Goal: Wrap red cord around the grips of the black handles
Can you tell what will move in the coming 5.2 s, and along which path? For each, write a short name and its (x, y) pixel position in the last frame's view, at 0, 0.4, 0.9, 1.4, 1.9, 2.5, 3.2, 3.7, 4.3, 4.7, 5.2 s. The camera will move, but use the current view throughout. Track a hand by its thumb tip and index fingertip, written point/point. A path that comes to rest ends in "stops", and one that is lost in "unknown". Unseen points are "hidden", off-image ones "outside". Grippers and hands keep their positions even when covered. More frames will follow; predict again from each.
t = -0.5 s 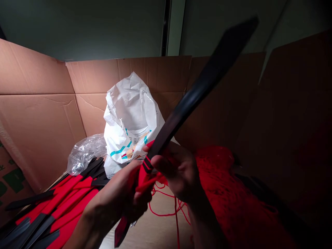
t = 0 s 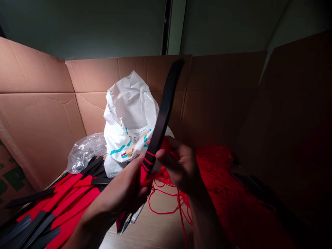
long black curved handle: (153, 151) (151, 157) (155, 153) (154, 151) (143, 147) (152, 155) (149, 153) (148, 154) (154, 150) (152, 158) (150, 152)
red cord bundle: (166, 154) (160, 170) (159, 170) (165, 161) (153, 162) (154, 180) (153, 174) (154, 174) (156, 170) (163, 166) (161, 151)
left hand: (147, 153)/(139, 188) (157, 168)/(134, 202) (152, 156)/(135, 192) (151, 156)/(147, 181) (150, 149)/(150, 169) (155, 154)/(151, 185) (144, 148)/(149, 167) unknown
right hand: (150, 155)/(153, 154) (149, 151)/(143, 158) (153, 157)/(144, 155) (147, 161)/(148, 161) (150, 148)/(159, 168) (158, 141)/(153, 160) (153, 148)/(144, 157) (155, 145)/(145, 154) (157, 144)/(149, 152) (156, 150)/(158, 164) (148, 149)/(145, 153)

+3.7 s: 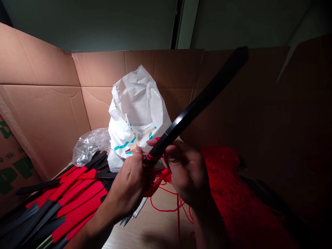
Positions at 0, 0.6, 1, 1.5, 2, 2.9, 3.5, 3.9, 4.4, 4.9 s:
long black curved handle: (156, 152) (162, 148) (159, 157) (158, 150) (159, 156) (160, 163) (159, 155) (156, 154) (160, 157) (161, 158)
red cord bundle: (162, 173) (164, 169) (171, 166) (170, 150) (172, 165) (186, 156) (182, 148) (183, 148) (190, 154) (194, 147)
right hand: (164, 144)/(151, 151) (166, 142)/(156, 150) (165, 149)/(166, 163) (156, 147)/(152, 151) (161, 151)/(153, 153) (157, 153)/(156, 153) (156, 149)/(169, 159) (155, 150)/(167, 157) (162, 147)/(181, 165) (173, 141)/(180, 162)

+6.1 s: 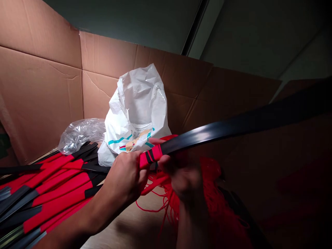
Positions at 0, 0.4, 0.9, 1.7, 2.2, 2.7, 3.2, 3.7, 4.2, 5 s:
long black curved handle: (160, 151) (150, 150) (145, 146) (154, 157) (155, 155) (155, 162) (152, 148) (152, 151) (154, 156) (153, 166)
red cord bundle: (166, 169) (149, 173) (151, 157) (180, 153) (179, 154) (181, 162) (178, 156) (185, 162) (186, 165) (186, 161)
left hand: (142, 167)/(141, 169) (137, 168)/(141, 166) (142, 163)/(139, 169) (159, 175)/(149, 172) (152, 172)/(149, 168) (163, 188)/(151, 180) (153, 169)/(146, 166) (138, 156)/(140, 157) (151, 171)/(145, 170) (155, 184)/(145, 182)
right hand: (159, 153)/(153, 141) (138, 159)/(134, 151) (139, 154)/(135, 143) (157, 146)/(159, 153) (156, 150)/(158, 147) (157, 155)/(152, 151) (160, 146)/(157, 157) (163, 154)/(170, 172) (161, 150)/(159, 149) (170, 152)/(166, 152)

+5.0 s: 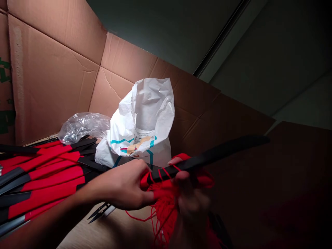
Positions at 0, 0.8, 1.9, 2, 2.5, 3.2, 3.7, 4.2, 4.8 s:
long black curved handle: (158, 175) (158, 183) (154, 157) (155, 159) (157, 168) (157, 165) (158, 166) (156, 163) (158, 167)
red cord bundle: (193, 177) (200, 180) (163, 169) (168, 170) (178, 171) (182, 174) (183, 178) (181, 173) (189, 177)
left hand: (156, 192)/(147, 189) (156, 200)/(147, 196) (146, 168)/(150, 165) (146, 168)/(150, 166) (159, 183)/(151, 190) (154, 173)/(149, 174) (147, 173)/(150, 170) (152, 181)/(153, 173) (163, 203)/(159, 181)
right hand: (179, 165)/(172, 164) (183, 170)/(173, 170) (153, 160)/(147, 154) (152, 160)/(148, 153) (163, 159)/(155, 156) (157, 161)/(155, 160) (164, 157)/(160, 155) (160, 158)/(156, 162) (167, 159)/(165, 176)

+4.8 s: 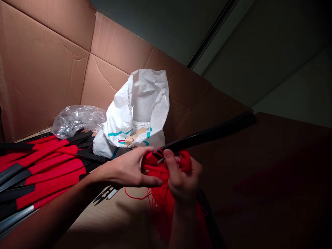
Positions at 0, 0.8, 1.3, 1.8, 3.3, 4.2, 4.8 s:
long black curved handle: (157, 155) (160, 170) (160, 169) (161, 173) (162, 175) (162, 161) (163, 162)
red cord bundle: (184, 162) (195, 174) (188, 169) (198, 169) (195, 162) (189, 171) (193, 174)
left hand: (162, 183)/(158, 167) (156, 185)/(151, 180) (160, 189)/(148, 185) (156, 194)/(146, 186) (166, 214)/(144, 196) (155, 161)/(150, 169) (155, 162)/(153, 170)
right hand: (165, 148)/(163, 163) (171, 168)/(165, 156) (181, 175)/(167, 156) (183, 172)/(174, 156) (200, 164)/(176, 156) (199, 154)/(182, 142) (191, 157)/(180, 148)

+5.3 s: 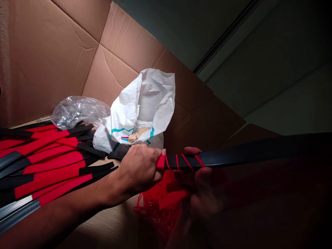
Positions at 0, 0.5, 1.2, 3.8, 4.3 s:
long black curved handle: (171, 162) (171, 156) (168, 159) (157, 169) (145, 177)
red cord bundle: (200, 177) (187, 167) (187, 162) hidden (164, 181)
left hand: (161, 159)/(158, 165) (161, 163)/(164, 158) (169, 187)/(158, 178) (149, 194)/(142, 181) (141, 192)/(135, 185)
right hand: (193, 160)/(181, 149) (169, 159)/(168, 147) (171, 153)/(166, 149) unknown

